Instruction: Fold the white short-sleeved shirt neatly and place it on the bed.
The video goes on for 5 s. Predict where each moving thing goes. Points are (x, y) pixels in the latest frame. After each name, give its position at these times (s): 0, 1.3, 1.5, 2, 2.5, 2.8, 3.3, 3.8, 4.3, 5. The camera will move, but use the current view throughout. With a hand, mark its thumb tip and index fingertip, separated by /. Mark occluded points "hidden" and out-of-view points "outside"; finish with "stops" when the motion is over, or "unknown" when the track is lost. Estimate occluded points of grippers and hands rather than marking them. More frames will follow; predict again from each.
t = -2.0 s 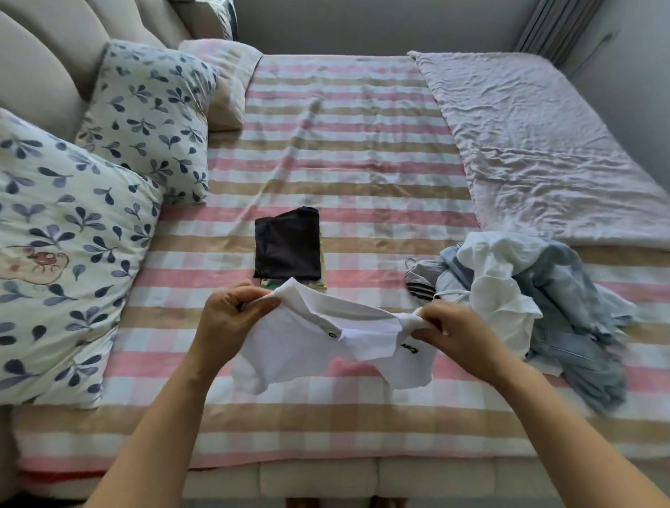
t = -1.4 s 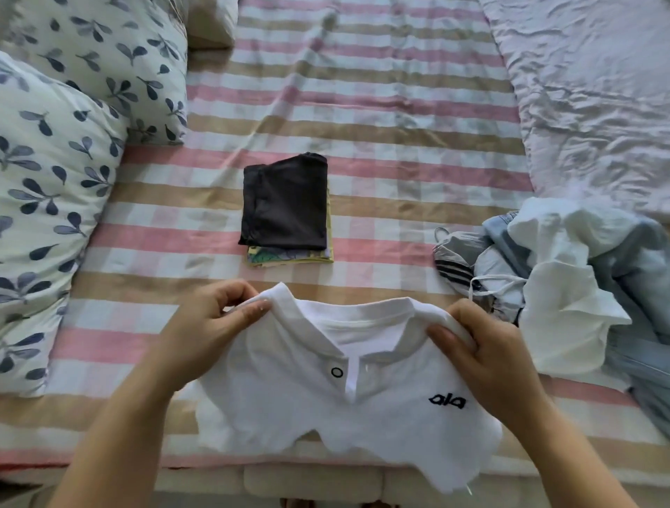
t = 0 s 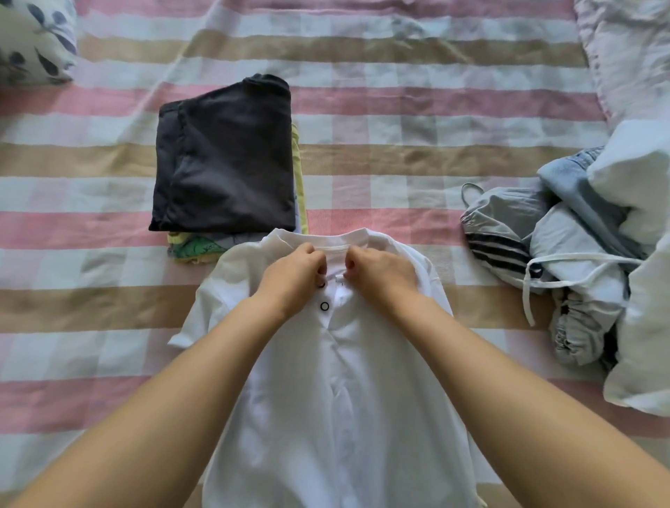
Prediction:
white short-sleeved shirt: (337, 382) (352, 379) (344, 378) (359, 378) (357, 395) (356, 388) (356, 388) (342, 387) (331, 387) (332, 385)
left hand: (320, 272)/(320, 269) (403, 259)/(419, 257) (441, 268)/(453, 265) (441, 239)/(446, 244) (445, 283)/(456, 255) (396, 277)/(405, 259) (177, 335)/(178, 313) (161, 309)/(154, 320) (147, 291)/(127, 281) (221, 290)/(240, 282)
right hand: (343, 266)/(351, 259) (466, 327)/(462, 320) (450, 315)/(449, 314) (496, 271)/(494, 288) (503, 310)/(517, 275) (498, 327)/(513, 306) (255, 355)/(250, 330) (221, 388)/(208, 375) (182, 349)/(184, 324) (250, 327)/(268, 296)

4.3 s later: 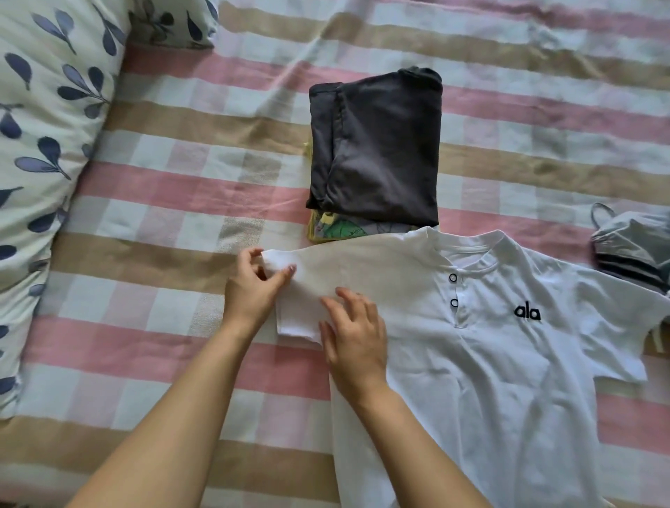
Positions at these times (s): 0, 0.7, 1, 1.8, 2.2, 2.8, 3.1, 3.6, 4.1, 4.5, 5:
white short-sleeved shirt: (461, 382) (465, 381) (463, 377) (473, 354) (486, 358) (553, 382) (472, 373) (476, 369) (476, 367) (478, 384) (467, 373)
left hand: (289, 265)/(267, 252) (374, 275)/(387, 270) (347, 287)/(358, 264) (570, 312)/(573, 297) (627, 301)/(625, 278) (630, 263)/(634, 271) (509, 289)/(519, 270) (455, 260)/(446, 229) (406, 262)/(404, 254) (447, 414)/(439, 399) (386, 499)/(375, 476)
right hand: (321, 325)/(322, 301) (388, 314)/(401, 287) (376, 322)/(376, 305) (615, 346)/(624, 327) (604, 353)/(631, 366) (619, 355)/(617, 357) (539, 349)/(531, 339) (561, 280)/(570, 266) (566, 262)/(576, 250) (571, 459)/(585, 438) outside

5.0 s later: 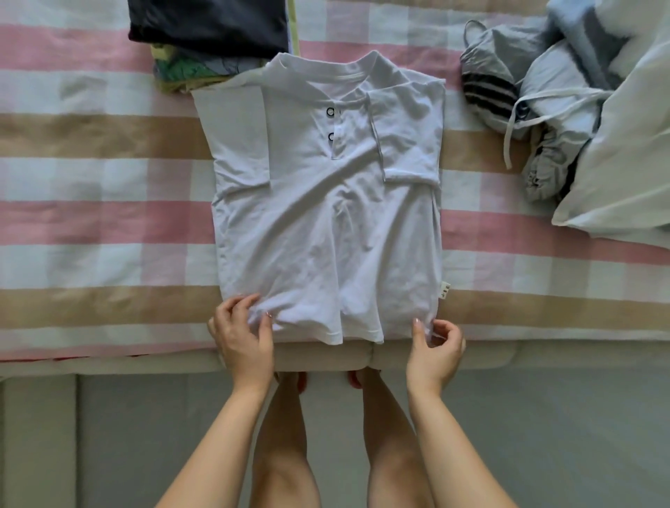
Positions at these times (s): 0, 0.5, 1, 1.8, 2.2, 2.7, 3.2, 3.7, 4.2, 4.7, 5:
white short-sleeved shirt: (330, 204) (331, 207) (335, 208) (338, 198) (339, 168) (338, 163) (339, 185) (341, 230) (334, 230) (345, 220) (323, 212)
left hand: (266, 313)/(256, 298) (237, 322)/(235, 324) (230, 330)/(230, 328) (203, 243)/(202, 239) (191, 117)/(200, 126) (208, 161)/(206, 166) (214, 240)/(206, 239) (231, 270)/(215, 257) (437, 212)/(434, 200) (435, 201)/(431, 187) (403, 184)/(406, 167)
right hand: (417, 319)/(430, 321) (430, 325)/(431, 326) (460, 331)/(460, 330) (495, 241)/(498, 234) (471, 99)/(471, 104) (455, 167)/(462, 164) (455, 244)/(460, 246) (453, 285)/(461, 279) (444, 282)/(459, 275) (434, 292)/(447, 285) (390, 287)/(402, 278)

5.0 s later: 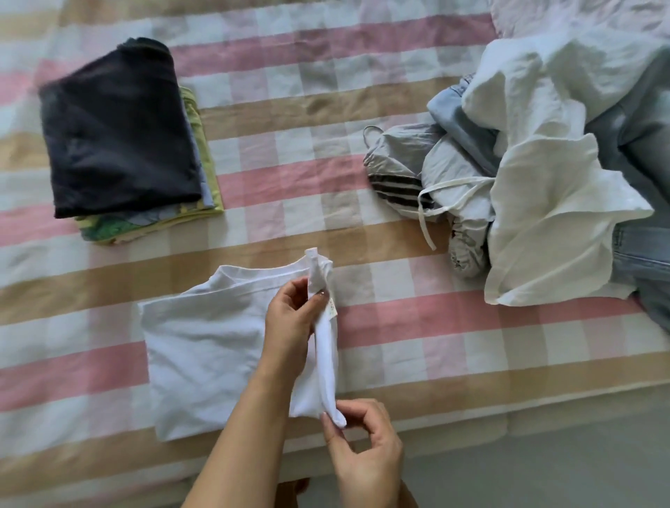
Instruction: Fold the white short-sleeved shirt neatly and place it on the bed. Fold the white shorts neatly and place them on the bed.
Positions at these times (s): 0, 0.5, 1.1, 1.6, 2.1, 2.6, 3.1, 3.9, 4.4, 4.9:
white short-sleeved shirt: (239, 351) (211, 364) (219, 361) (193, 354) (86, 95) (120, 121) stops
white shorts: (550, 173) (550, 173) (550, 173) (550, 173) (550, 173) (550, 173) (550, 173) (550, 173) (512, 174) (389, 232)
left hand: (325, 295)/(323, 282) (156, 342)/(158, 325) (169, 348)/(164, 356) (133, 339)/(137, 335) outside (61, 145)/(48, 144) (78, 206)/(65, 214) (528, 171)/(527, 164) (518, 177)/(526, 179) (320, 163)/(323, 161)
right hand: (318, 417)/(323, 411) (169, 460)/(154, 455) (253, 328)/(261, 332) (227, 324)/(224, 335) (88, 34)/(89, 43) (163, 141)/(167, 145) (209, 180)/(203, 186) (592, 189)/(589, 180) (576, 197)/(585, 176) (418, 214)/(434, 166)

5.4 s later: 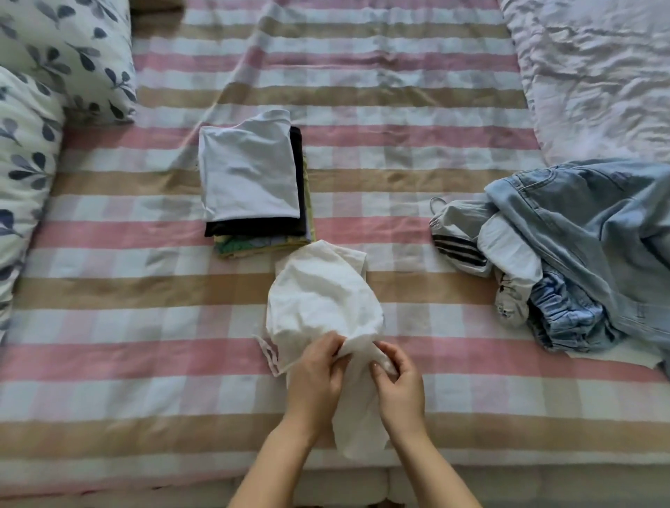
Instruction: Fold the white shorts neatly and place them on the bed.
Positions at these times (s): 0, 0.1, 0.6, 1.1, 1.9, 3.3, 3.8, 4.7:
white shorts: (327, 325) (326, 331) (314, 333) (334, 353) (350, 357) (361, 363) (354, 360) (345, 396)
left hand: (343, 355)/(349, 354) (352, 370)/(358, 347) (283, 379)/(288, 365) (301, 384)/(299, 374) (309, 336)/(307, 316) (321, 347)/(296, 321) (298, 321)/(299, 320) outside
right hand: (369, 360)/(369, 343) (375, 367)/(372, 353) (324, 348)/(310, 339) (301, 341)/(292, 327) (400, 312)/(409, 318) (408, 361)/(377, 350) (405, 307)/(404, 298) (643, 264)/(583, 261)

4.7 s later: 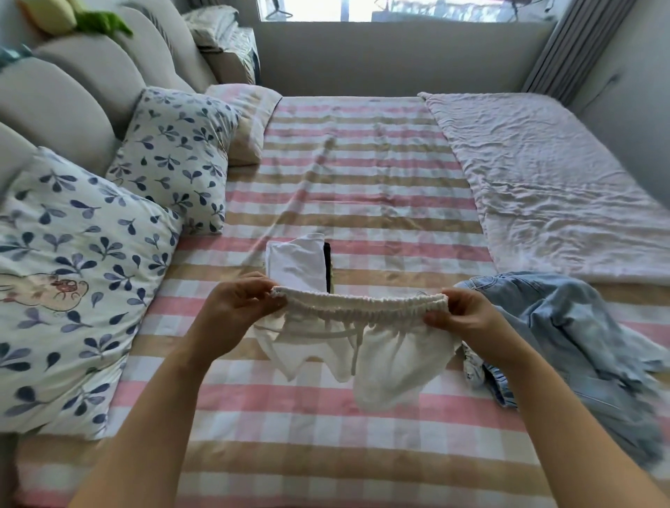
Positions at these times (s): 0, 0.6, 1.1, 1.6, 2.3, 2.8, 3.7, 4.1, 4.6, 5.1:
white shorts: (358, 340) (359, 366) (349, 360) (360, 354) (383, 279) (365, 348) (365, 382) (365, 370) stops
left hand: (284, 300)/(291, 297) (341, 348)/(336, 355) (339, 352)/(355, 345) (349, 336)/(344, 307) (371, 282)/(360, 276) (358, 392)/(345, 390) (356, 424)/(354, 418) (352, 341)/(349, 338) (370, 359)/(367, 340) (345, 363)/(313, 355)
right hand: (423, 317)/(420, 317) (369, 341)/(374, 346) (345, 364)/(355, 337) (376, 331)/(373, 315) (409, 275)/(403, 264) (391, 396)/(388, 375) (392, 429)/(390, 413) (384, 348)/(387, 339) (370, 361)/(373, 340) (388, 367)/(409, 360)

